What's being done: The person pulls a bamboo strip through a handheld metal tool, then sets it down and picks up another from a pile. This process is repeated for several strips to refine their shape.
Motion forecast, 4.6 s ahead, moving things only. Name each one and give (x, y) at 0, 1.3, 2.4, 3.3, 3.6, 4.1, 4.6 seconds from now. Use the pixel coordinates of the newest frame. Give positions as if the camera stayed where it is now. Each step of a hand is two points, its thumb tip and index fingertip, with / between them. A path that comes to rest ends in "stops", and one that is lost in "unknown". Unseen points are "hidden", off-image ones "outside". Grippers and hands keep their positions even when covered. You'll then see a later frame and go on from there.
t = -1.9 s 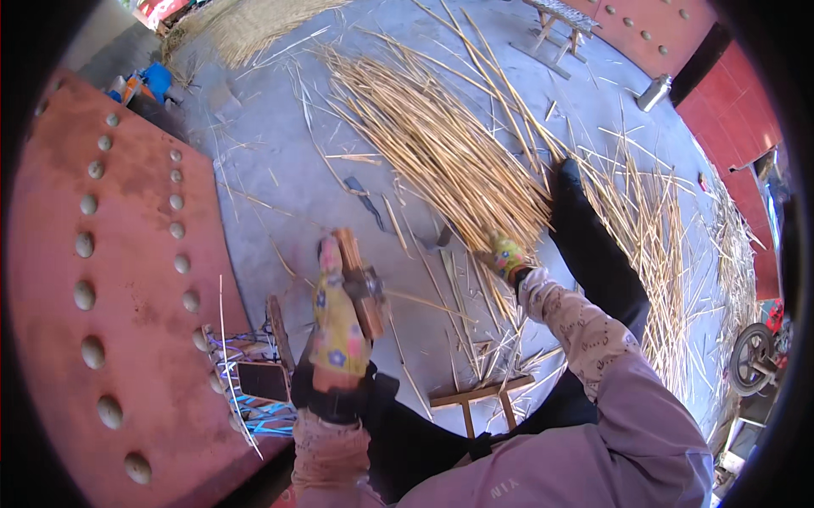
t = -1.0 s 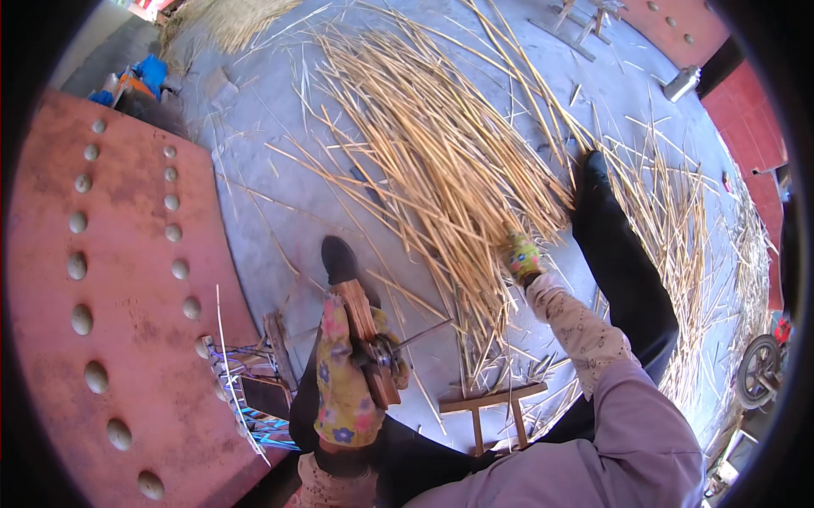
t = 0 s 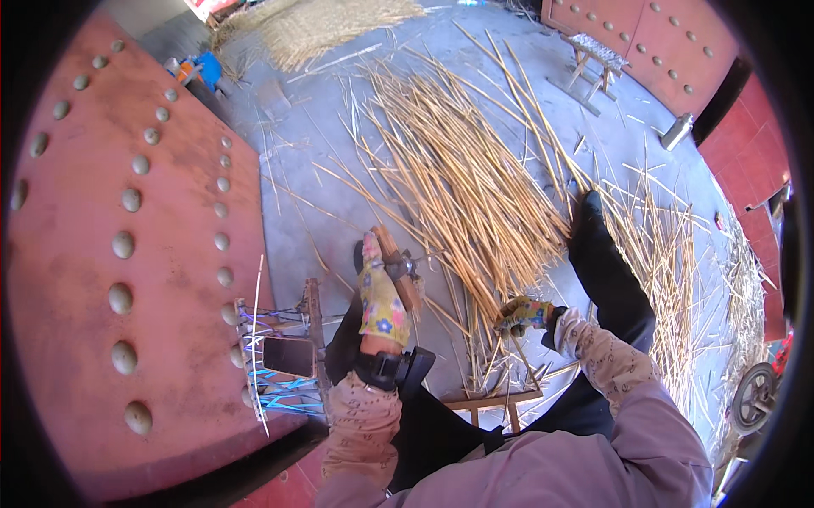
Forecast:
wooden-handled metal shaving tool: (398, 269) (470, 380) (520, 451) (361, 252) (347, 260) (299, 265) (394, 263)
long thin bamboo strip: (445, 248) (603, 331) (648, 313) (434, 335) (443, 333) (647, 281) hidden
left hand: (369, 237)/(395, 251) (419, 368)/(452, 349) (539, 425)/(540, 428) (315, 257)/(351, 253) (298, 260)/(333, 254) (257, 262)/(282, 252) (365, 243)/(391, 251)
right hand: (500, 325)/(502, 328) (546, 333)/(526, 311) (687, 231)/(664, 232) (563, 423)/(538, 425) (577, 407)/(560, 406) (685, 349)/(683, 341) (532, 292)/(517, 280)

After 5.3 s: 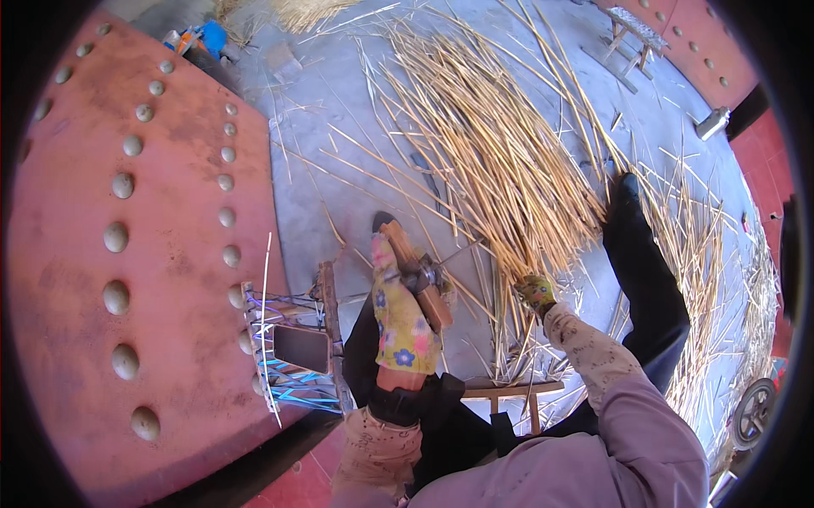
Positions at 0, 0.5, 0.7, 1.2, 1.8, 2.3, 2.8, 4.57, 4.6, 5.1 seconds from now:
wooden-handled metal shaving tool: (418, 276) (470, 257) (499, 255) (573, 300) (542, 340) (564, 426) (567, 479) (564, 317) (569, 318) (424, 251)
long thin bamboo strip: hidden (438, 174) (450, 172) (463, 78) (657, 326) hidden (747, 341) (541, 180) (538, 182) (461, 308)
left hand: (381, 261)/(422, 273) (451, 222)/(469, 239) (490, 220)/(504, 232) (603, 246)/(585, 225) (564, 373)/(546, 344) (563, 407)/(582, 400) (597, 458)/(589, 451) (546, 284)/(565, 292) (547, 287)/(568, 294) (374, 236)/(415, 229)
right hand: (519, 286)/(523, 280) (543, 314)/(538, 319) (549, 329)/(544, 334) (560, 319)/(558, 310) (718, 319)/(725, 290) unknown

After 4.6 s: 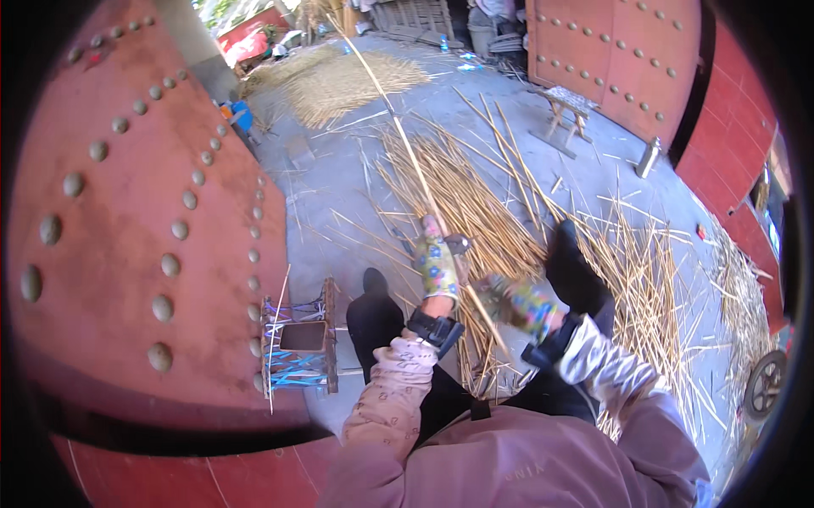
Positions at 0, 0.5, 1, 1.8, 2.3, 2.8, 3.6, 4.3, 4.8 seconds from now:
wooden-handled metal shaving tool: (455, 245) (387, 233) (355, 240) (375, 252) (385, 254) (447, 286) (493, 357) (497, 359) (496, 347)
long thin bamboo strip: (425, 184) (403, 253) (424, 291) hidden hidden hidden hidden hidden hidden
long thin bamboo strip: hidden hidden hidden hidden hidden (417, 190) (565, 238) (558, 241) (539, 260)
left hand: (433, 222)/(454, 236) (363, 222)/(383, 224) (331, 240)/(351, 238) (352, 240)/(373, 243) (362, 243)/(382, 251) (438, 253)/(454, 267) (488, 347)/(497, 324) (497, 326)/(506, 325) (502, 307)/(504, 332)
right hand: (495, 268)/(483, 276) (552, 363)/(535, 368) (517, 348)/(514, 360) (569, 276)/(555, 271) (469, 335)/(475, 329) (478, 331)/(465, 327) (589, 183)/(577, 183) (575, 201)/(567, 205) (557, 208)/(544, 218)

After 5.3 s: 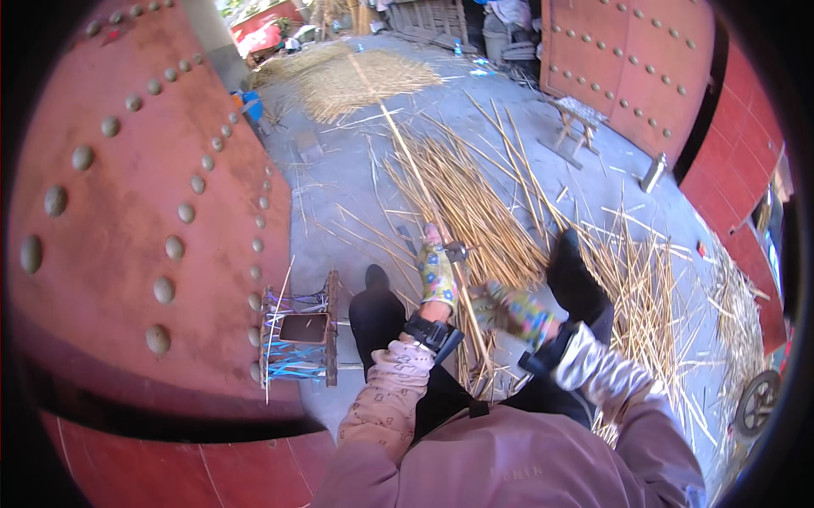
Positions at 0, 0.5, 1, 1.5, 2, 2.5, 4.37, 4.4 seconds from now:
wooden-handled metal shaving tool: (453, 253) (364, 209) (365, 234) (368, 234) (381, 249) (378, 254) (487, 315) (481, 306)
long thin bamboo strip: (431, 210) (409, 246) (436, 285) hidden hidden hidden hidden hidden
long thin bamboo strip: hidden hidden hidden hidden hidden (376, 261) (504, 233) (491, 227)
left hand: (434, 227)/(453, 244) (335, 203)/(361, 206) (324, 222)/(349, 226) (342, 224)/(364, 229) (363, 237)/(381, 246) (359, 242)/(380, 248) (483, 273)/(489, 302) (476, 267)/(484, 295)
right hand: (494, 278)/(479, 286) (571, 378)/(564, 379) (543, 335)/(528, 352) (640, 315)/(644, 299) (455, 302)/(455, 293) (458, 309)/(458, 305) (517, 236)/(500, 238) (519, 237)/(502, 239)

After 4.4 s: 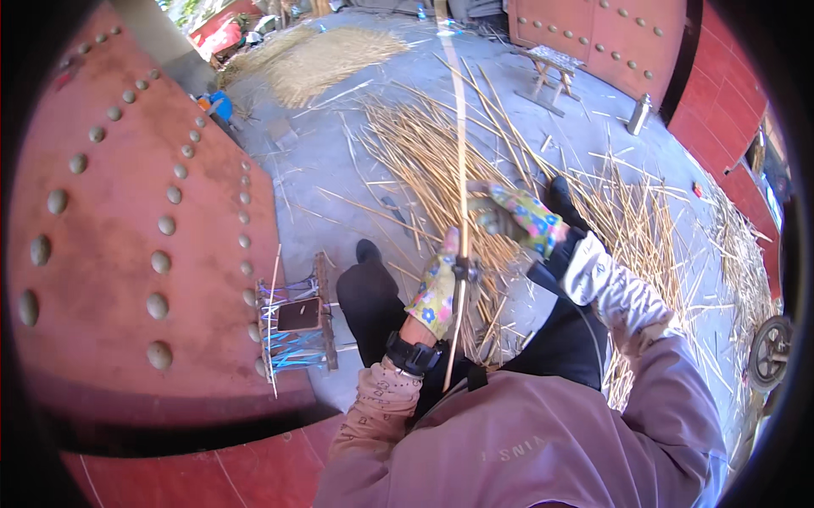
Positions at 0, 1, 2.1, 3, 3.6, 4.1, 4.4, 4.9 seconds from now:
wooden-handled metal shaving tool: (464, 269) (427, 224) (390, 221) (451, 292) (468, 326) (473, 345) stops
long thin bamboo strip: (463, 184) (447, 243) hidden hidden hidden hidden hidden hidden
long thin bamboo strip: hidden hidden hidden (419, 159) (527, 182) (549, 191) (550, 196) (540, 198)
left hand: (452, 228)/(466, 257) (394, 218)/(416, 218) (364, 204)/(389, 216) (438, 261)/(457, 278) (465, 290)/(487, 306) (472, 307)/(485, 333) (475, 333)/(486, 323) (481, 327)/(496, 312)
right hand: (497, 190)/(479, 195) (493, 282)/(479, 271) (467, 279)/(471, 277) (467, 263)/(461, 265) (535, 129)/(518, 147) (573, 111)/(556, 129) (575, 115)/(564, 137) (566, 137)/(541, 159)

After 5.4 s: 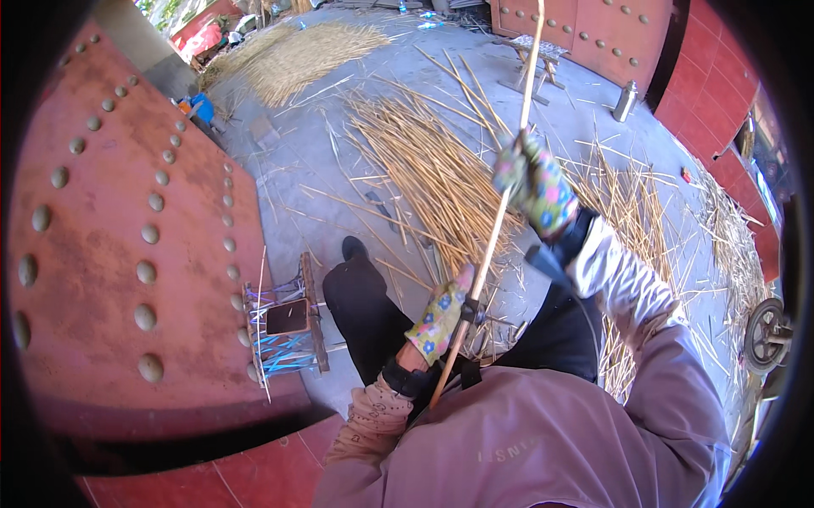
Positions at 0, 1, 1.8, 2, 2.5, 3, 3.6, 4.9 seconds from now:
wooden-handled metal shaving tool: (471, 311) (332, 177) (367, 223) (414, 242) (319, 213) (342, 221) (340, 223) (437, 210)
long thin bamboo strip: (506, 197) (356, 199) (418, 263) (446, 273) hidden hidden hidden hidden
left hand: (467, 266)/(475, 289) (304, 176)/(333, 171) (351, 231)/(373, 226) (380, 231)/(399, 231) (294, 212)/(316, 209) (316, 215)/(339, 217) (319, 216)/(343, 220) (406, 192)/(426, 194)
right hand: (527, 133)/(506, 149) (559, 325)/(538, 323) (515, 312)/(497, 325) (490, 306)/(469, 301) (628, 266)/(627, 253) (431, 285)/(423, 272) (432, 278)/(428, 275) (647, 388)/(645, 388)

